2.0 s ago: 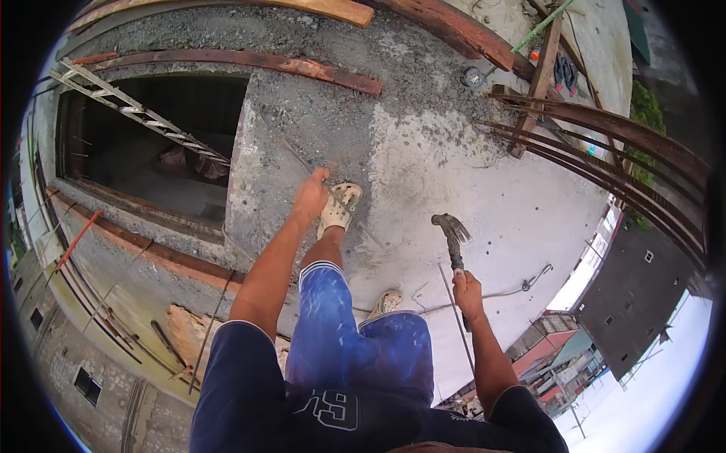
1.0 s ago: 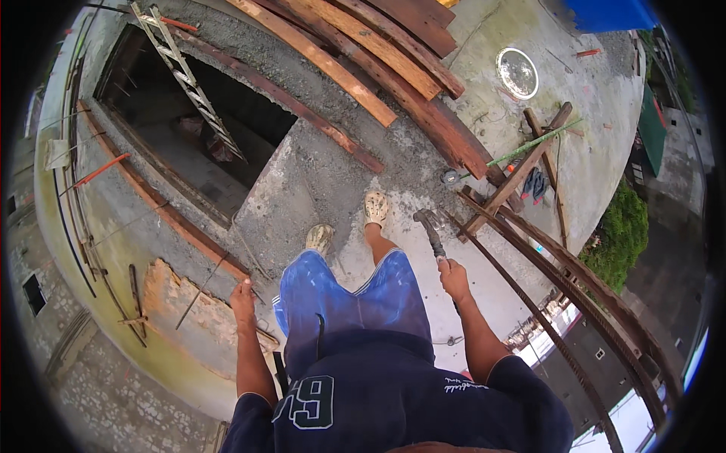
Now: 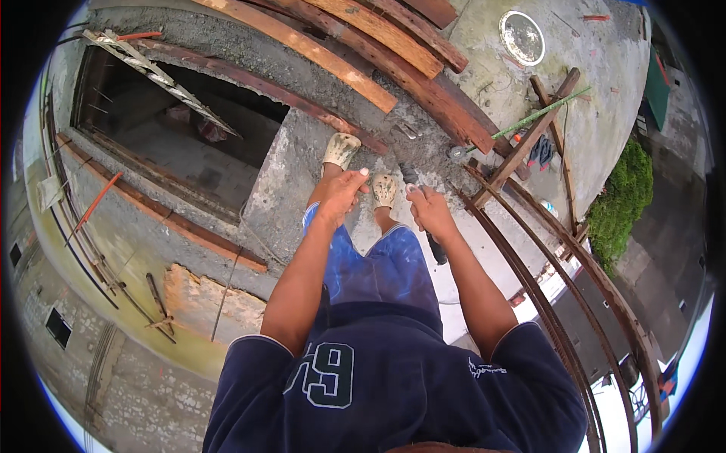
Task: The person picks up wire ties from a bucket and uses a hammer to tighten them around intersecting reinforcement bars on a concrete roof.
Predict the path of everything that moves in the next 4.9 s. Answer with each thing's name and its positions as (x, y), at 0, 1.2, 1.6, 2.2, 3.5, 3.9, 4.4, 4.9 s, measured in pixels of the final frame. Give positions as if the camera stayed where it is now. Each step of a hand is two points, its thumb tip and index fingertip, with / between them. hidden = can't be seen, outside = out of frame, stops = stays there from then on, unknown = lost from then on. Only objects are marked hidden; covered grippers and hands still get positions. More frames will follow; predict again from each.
claw hammer with black wrapped handle: (412, 181) (377, 90) (382, 162) (299, 181) (326, 110) (316, 134) (308, 137) (306, 139)
left hand: (363, 170)/(363, 180) (326, 210)/(314, 207) (311, 150)/(315, 163) (286, 176)/(284, 179) (313, 86)/(297, 89) (298, 121)/(291, 128) (295, 125)/(288, 131) (294, 136)/(287, 142)
right hand: (411, 185)/(412, 200) (384, 110)/(392, 107) (384, 178)/(391, 174) (303, 152)/(311, 165) (314, 94)/(313, 110) (309, 132)/(315, 146) (302, 133)/(309, 142) (298, 142)/(306, 153)

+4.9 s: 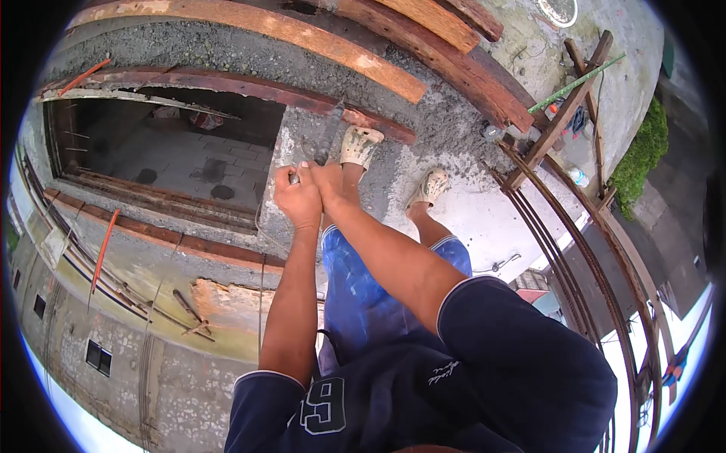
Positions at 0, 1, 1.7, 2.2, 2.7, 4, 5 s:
claw hammer with black wrapped handle: (316, 156) (311, 169) (306, 164) (301, 164) (284, 188) (251, 304) (172, 233)
left hand: (301, 162)/(293, 170) (283, 177)/(280, 185) (270, 174)/(273, 183) (265, 180)/(266, 186) (256, 206)/(256, 213) (239, 333)/(242, 331) (154, 271)/(162, 272)
right hand: (306, 159)/(319, 166) (298, 169)/(315, 171) (294, 169)/(309, 177) (435, 153)/(431, 161) (529, 205)/(531, 213) (593, 258)/(599, 256) (593, 260)/(599, 262)

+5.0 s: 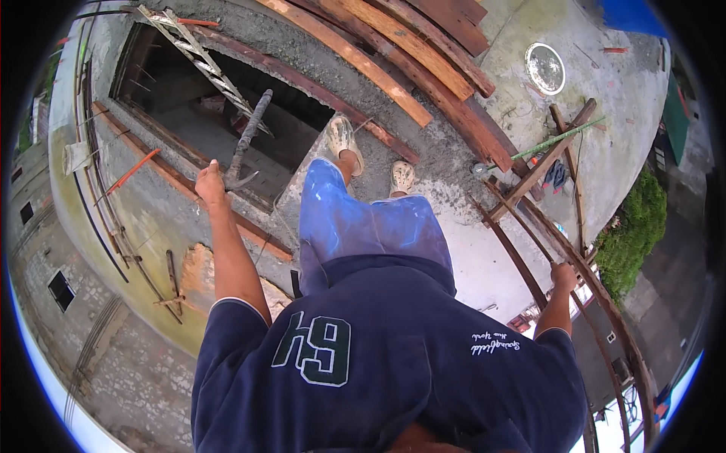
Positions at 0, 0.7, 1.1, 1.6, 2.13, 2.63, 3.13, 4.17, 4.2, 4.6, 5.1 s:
claw hammer with black wrapped handle: (246, 138) (290, 198) (298, 193) (367, 196) (437, 204) (461, 186) (468, 194) (471, 196) (469, 192) (477, 180) (481, 200)
left hand: (217, 155)/(219, 162) (257, 205)/(255, 210) (264, 193)/(264, 200) (344, 172)/(338, 181) (348, 162)/(353, 175) (284, 105)/(300, 115) (290, 69)/(306, 76) (272, 95)/(284, 101) (271, 96)/(284, 102) (249, 134)/(262, 139) (251, 113)/(262, 117)
right hand: (554, 263)/(562, 269) (555, 258)/(560, 258) (556, 261)/(560, 262) (502, 232)/(517, 205) (449, 221)/(456, 208) (463, 199)/(473, 194) (468, 208)/(478, 207) (465, 202)/(476, 200) (465, 200)/(476, 199) (475, 190)/(485, 187) (481, 213)/(494, 208)

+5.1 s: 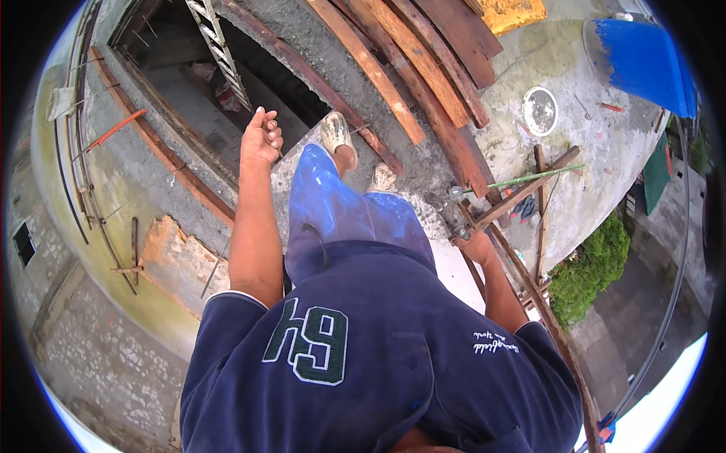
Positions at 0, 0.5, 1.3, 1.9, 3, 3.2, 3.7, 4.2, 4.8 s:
claw hammer with black wrapped handle: (458, 224) (436, 172) (424, 178) (422, 191) (372, 151) (384, 141) (373, 132) (359, 138) (496, 246)
left hand: (261, 103)/(272, 110) (246, 117)/(258, 124) (257, 188)/(268, 191) (284, 216)/(292, 219) (324, 215)/(326, 212) (321, 262)/(323, 260) (337, 264)/(337, 262) (332, 270)/(333, 267) (299, 256)/(300, 255)
right hand: (456, 236)/(468, 233) (433, 182)/(445, 179) (425, 182)/(428, 192) (428, 203)/(431, 214) (378, 165)/(382, 171) (363, 152)/(367, 159) (364, 150)/(369, 150) (363, 161)/(367, 163) (495, 264)/(500, 264)

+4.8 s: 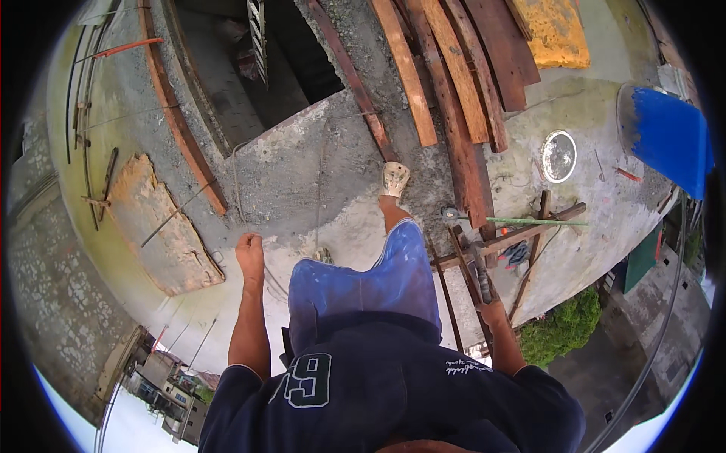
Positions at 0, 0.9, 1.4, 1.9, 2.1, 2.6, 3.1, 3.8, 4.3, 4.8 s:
claw hammer with black wrapped handle: (483, 283) (492, 330) (495, 325) (508, 259) (454, 178) (402, 129) (392, 131) (395, 131) (396, 127) (390, 127)
left hand: (256, 231)/(258, 231) (321, 46)/(322, 49) (347, 69)/(351, 72) (364, 92)/(365, 90) (369, 98)/(370, 95) (368, 103)/(370, 101) (369, 108)/(371, 106) (368, 104)/(368, 102) (370, 108)/(371, 105) (370, 111)/(369, 110)
right hand: (477, 303)/(483, 304) (490, 347)/(489, 350) (492, 348)/(493, 349) (486, 271)/(486, 277) (453, 196)/(441, 204) (403, 146)/(403, 158) (394, 143)/(397, 152) (398, 144)/(402, 157) (394, 138)/(400, 149) (397, 141)/(406, 152)

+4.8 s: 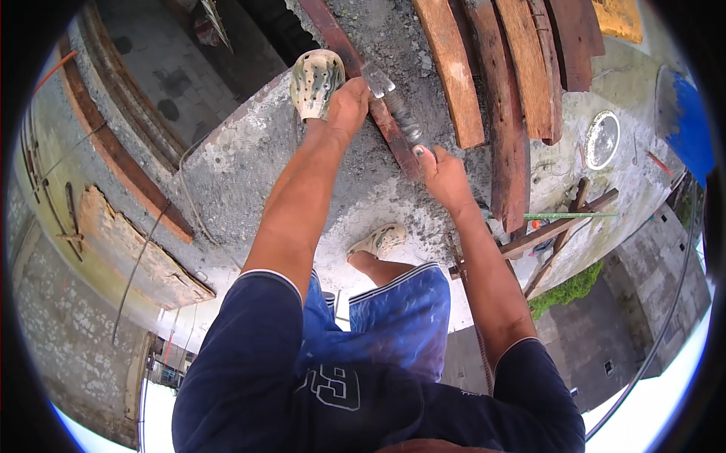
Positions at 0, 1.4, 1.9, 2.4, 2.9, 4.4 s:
claw hammer with black wrapped handle: (403, 119) (624, 78) (603, 33) (526, 31) (453, 80) (395, 134)
left hand: (363, 87)/(360, 86) (249, 100)/(250, 90) (250, 95)/(251, 84) (230, 92)/(232, 80) (274, 90)/(272, 77) (353, 79)/(352, 63)
right hand: (419, 148)/(432, 160) (526, 135)/(469, 118) (558, 107)/(494, 106) (507, 103)/(469, 114) (450, 122)/(440, 142) (420, 159)/(416, 175)

